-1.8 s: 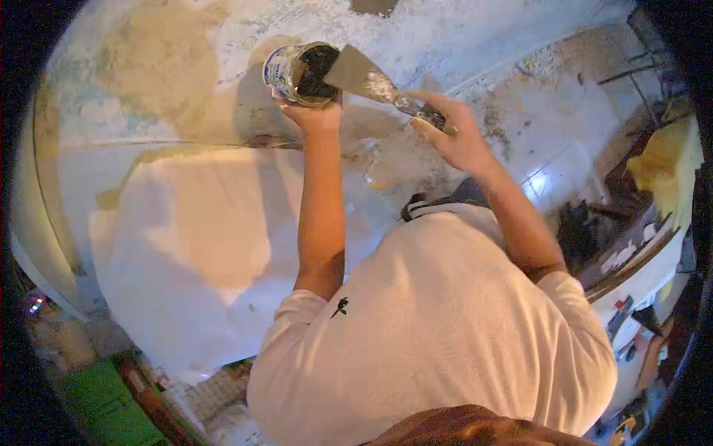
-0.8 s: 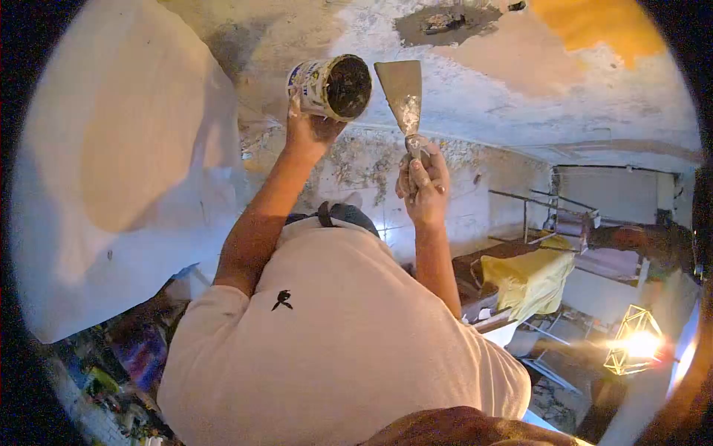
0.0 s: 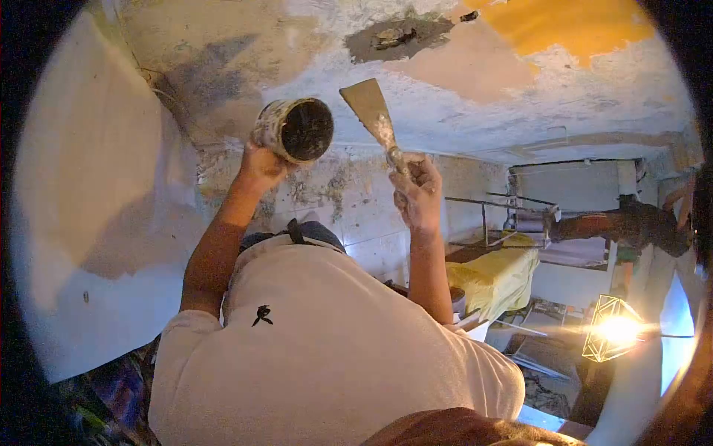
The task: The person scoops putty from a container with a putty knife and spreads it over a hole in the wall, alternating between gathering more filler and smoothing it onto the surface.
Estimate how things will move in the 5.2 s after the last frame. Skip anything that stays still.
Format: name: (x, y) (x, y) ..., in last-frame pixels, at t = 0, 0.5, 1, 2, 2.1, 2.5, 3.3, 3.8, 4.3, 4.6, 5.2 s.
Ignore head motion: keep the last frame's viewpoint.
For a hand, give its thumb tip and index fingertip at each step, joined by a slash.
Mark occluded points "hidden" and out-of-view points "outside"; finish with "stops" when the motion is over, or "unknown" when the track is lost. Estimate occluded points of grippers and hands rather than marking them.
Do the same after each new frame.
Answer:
small white tub of putty: (295, 130) (284, 150) (298, 163) (278, 170) (278, 170) (276, 169) (283, 169) (311, 172) (276, 202) (228, 221) (205, 216)
metal putty knife: (382, 128) (432, 78) (407, 23) (406, 14) (407, 12) (415, 9) (447, 75) (410, 114) (374, 94) (351, 55) (321, 21)
left hand: (261, 121)/(290, 114) (258, 151)/(281, 137) (267, 169)/(288, 150) (247, 186)/(267, 163) (246, 188)/(266, 164) (249, 184)/(264, 164) (272, 181)/(274, 160) (287, 175)/(301, 154) (245, 199)/(269, 177) (203, 212)/(231, 194) (187, 210)/(219, 191)
right hand: (393, 175)/(400, 161) (453, 100)/(455, 92) (435, 25)/(440, 14) outside outside outside (468, 100)/(462, 104) (413, 137)/(402, 129) (357, 99)/(356, 95) (336, 54)/(343, 56) (303, 19)/(309, 24)

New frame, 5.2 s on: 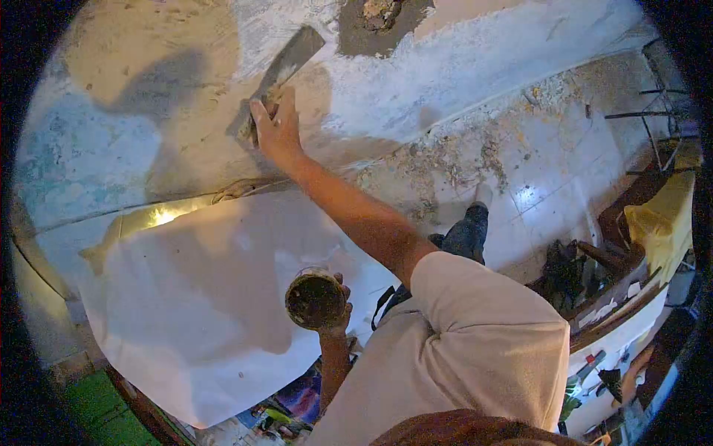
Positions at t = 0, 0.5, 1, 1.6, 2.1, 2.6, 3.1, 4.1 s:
small white tub of putty: (315, 299) (315, 298) (316, 297) (317, 297) (317, 298) (319, 300) (323, 296) (335, 250)
metal putty knife: (281, 76) (293, 60) (320, 47) (280, 56) (270, 30) outside (278, 12) (432, 148)
left hand: (298, 300)/(321, 273) (298, 300)/(321, 274) (298, 299)/(324, 271) (301, 297)/(326, 270) (301, 299)/(321, 277) (301, 300)/(326, 273) (303, 298)/(325, 275) (303, 252)/(324, 226)
right hand: (262, 98)/(276, 89) (270, 67)/(284, 69) (304, 49)/(311, 54) (243, 71)/(259, 67) (237, 35)/(251, 36) outside outside (431, 172)/(420, 159)

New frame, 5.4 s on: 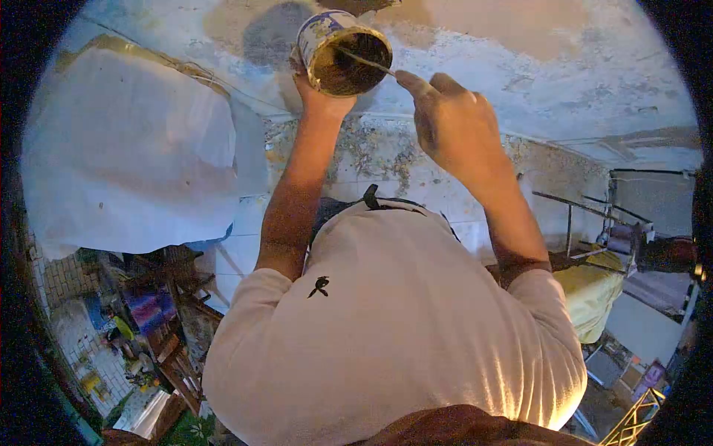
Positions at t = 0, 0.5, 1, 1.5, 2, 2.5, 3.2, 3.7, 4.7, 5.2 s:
small white tub of putty: (344, 54) (352, 24) (353, 17) (362, 15) (356, 12) (353, 4) (352, 8) (351, 12) (348, 5) (338, 9)
metal putty knife: (381, 68) (390, 29) (391, 26) (391, 12) (387, 14) (384, 20) (387, 12) (392, 14) (368, 20) (367, 14)
left hand: (301, 51)/(332, 30) (308, 10)/outside (305, 7)/outside (320, 3)/outside (306, 8)/outside outside unknown
right hand: (430, 110)/(405, 75) (405, 73)/(402, 60) (404, 67)/(407, 60) (418, 44)/(411, 29) (417, 58)/(407, 34) (417, 61)/(401, 36) (406, 62)/(392, 26) (416, 66)/(405, 44) (399, 68)/(386, 34) (388, 56)/(392, 46)

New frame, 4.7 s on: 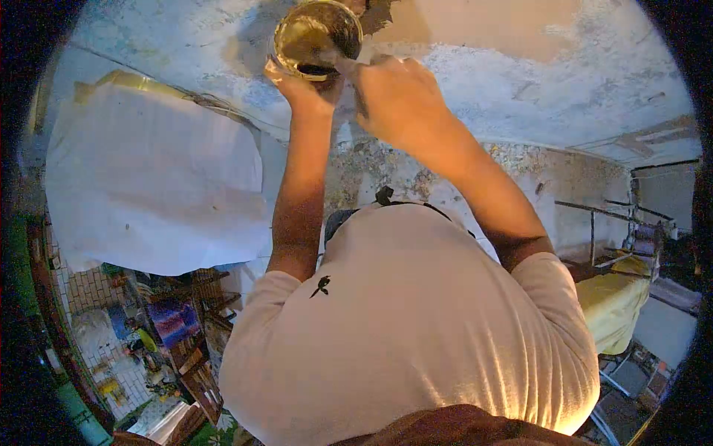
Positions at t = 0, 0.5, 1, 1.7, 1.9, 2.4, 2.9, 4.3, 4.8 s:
small white tub of putty: (317, 40) (311, 45) (310, 47) (304, 46) (298, 52) (293, 58) (299, 40) (320, 52) (331, 61)
metal putty knife: (330, 54) (324, 49) (324, 49) (307, 56) (311, 69) (317, 67) (324, 46) (326, 39) (350, 49)
left hand: (271, 47)/(302, 20) (267, 60)/(295, 31) (265, 67)/(294, 37) (259, 76)/(293, 45) (254, 78)/(287, 44) (241, 74)/(274, 35) (236, 56)/(271, 14) (253, 39)/(305, 11) (270, 38)/(315, 23)
right hand: (365, 93)/(349, 64) (347, 85)/(353, 74) (346, 89)/(353, 70) (320, 92)/(330, 84) (327, 102)/(335, 93) (355, 104)/(343, 88) (385, 66)/(356, 47) (362, 32)/(366, 25) (377, 46)/(370, 36)

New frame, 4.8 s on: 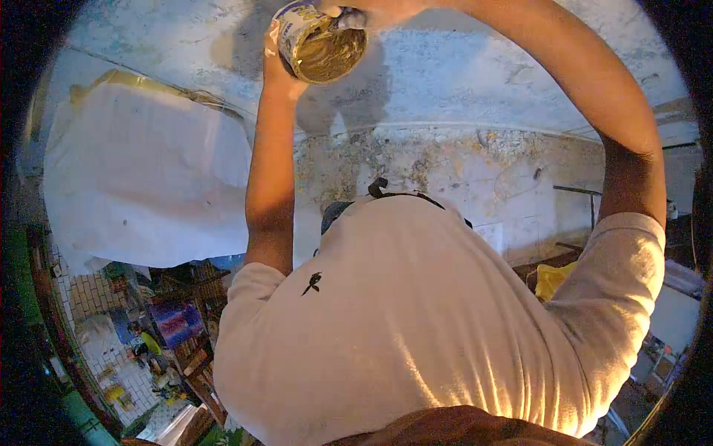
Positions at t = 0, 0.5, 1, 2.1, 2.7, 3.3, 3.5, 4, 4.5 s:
small white tub of putty: (321, 42) (325, 50) (312, 41) (311, 28) (311, 38) (294, 67) (301, 73) (332, 79) (306, 78)
metal putty knife: (338, 25) (357, 26) (357, 22) (370, 46) (355, 63) (358, 77) (358, 76) (376, 79) (336, 77)
left hand: (262, 23)/(304, 8) (275, 33)/(314, 18) (263, 37)/(302, 14) (260, 19)/outside (258, 42)/(301, 11) (267, 76)/(282, 49) (272, 81)/(290, 58) (304, 87)/(327, 71) (298, 87)/(313, 73)
right hand: (363, 20)/(356, 12) (384, 26)/(380, 16) (386, 31)/(375, 14) (386, 57)/(377, 44) (369, 73)/(363, 68) (382, 86)/(372, 83) (394, 92)/(380, 88) (401, 105)/(389, 98) (345, 103)/(340, 96)

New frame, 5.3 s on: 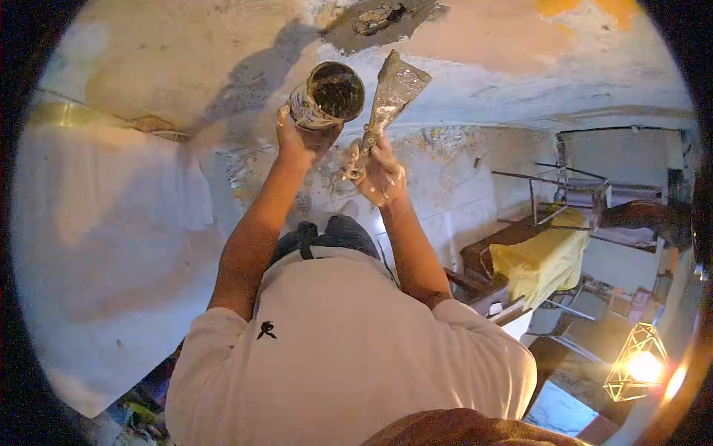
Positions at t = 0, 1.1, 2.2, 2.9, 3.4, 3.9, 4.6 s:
metal putty knife: (384, 111) (407, 57) outside (398, 4) outside outside outside
left hand: (289, 98)/(320, 90) (288, 98)/(318, 74) (301, 98)/(317, 78) (314, 99)/(324, 80) (299, 97)/(320, 78) (302, 98)/(320, 80) (306, 95)/(320, 75)
right hand: (379, 150)/(367, 125) (413, 101)/(407, 80) outside outside outside outside outside

